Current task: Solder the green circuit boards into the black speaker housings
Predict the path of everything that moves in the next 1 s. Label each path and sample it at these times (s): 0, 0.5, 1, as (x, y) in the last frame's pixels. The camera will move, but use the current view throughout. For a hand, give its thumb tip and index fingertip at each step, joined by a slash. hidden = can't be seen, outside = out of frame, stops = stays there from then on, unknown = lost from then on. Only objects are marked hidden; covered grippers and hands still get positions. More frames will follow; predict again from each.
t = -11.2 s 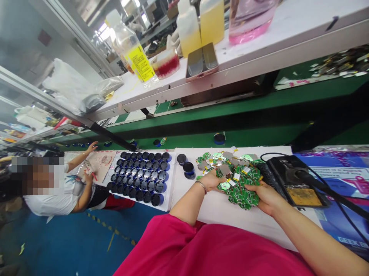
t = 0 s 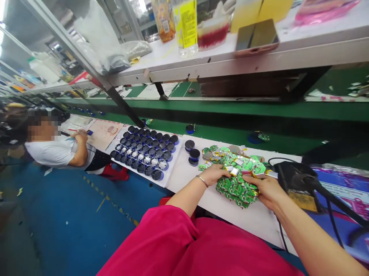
left hand: (234, 172)/(233, 171) (238, 172)/(235, 170) (229, 162)/(229, 163)

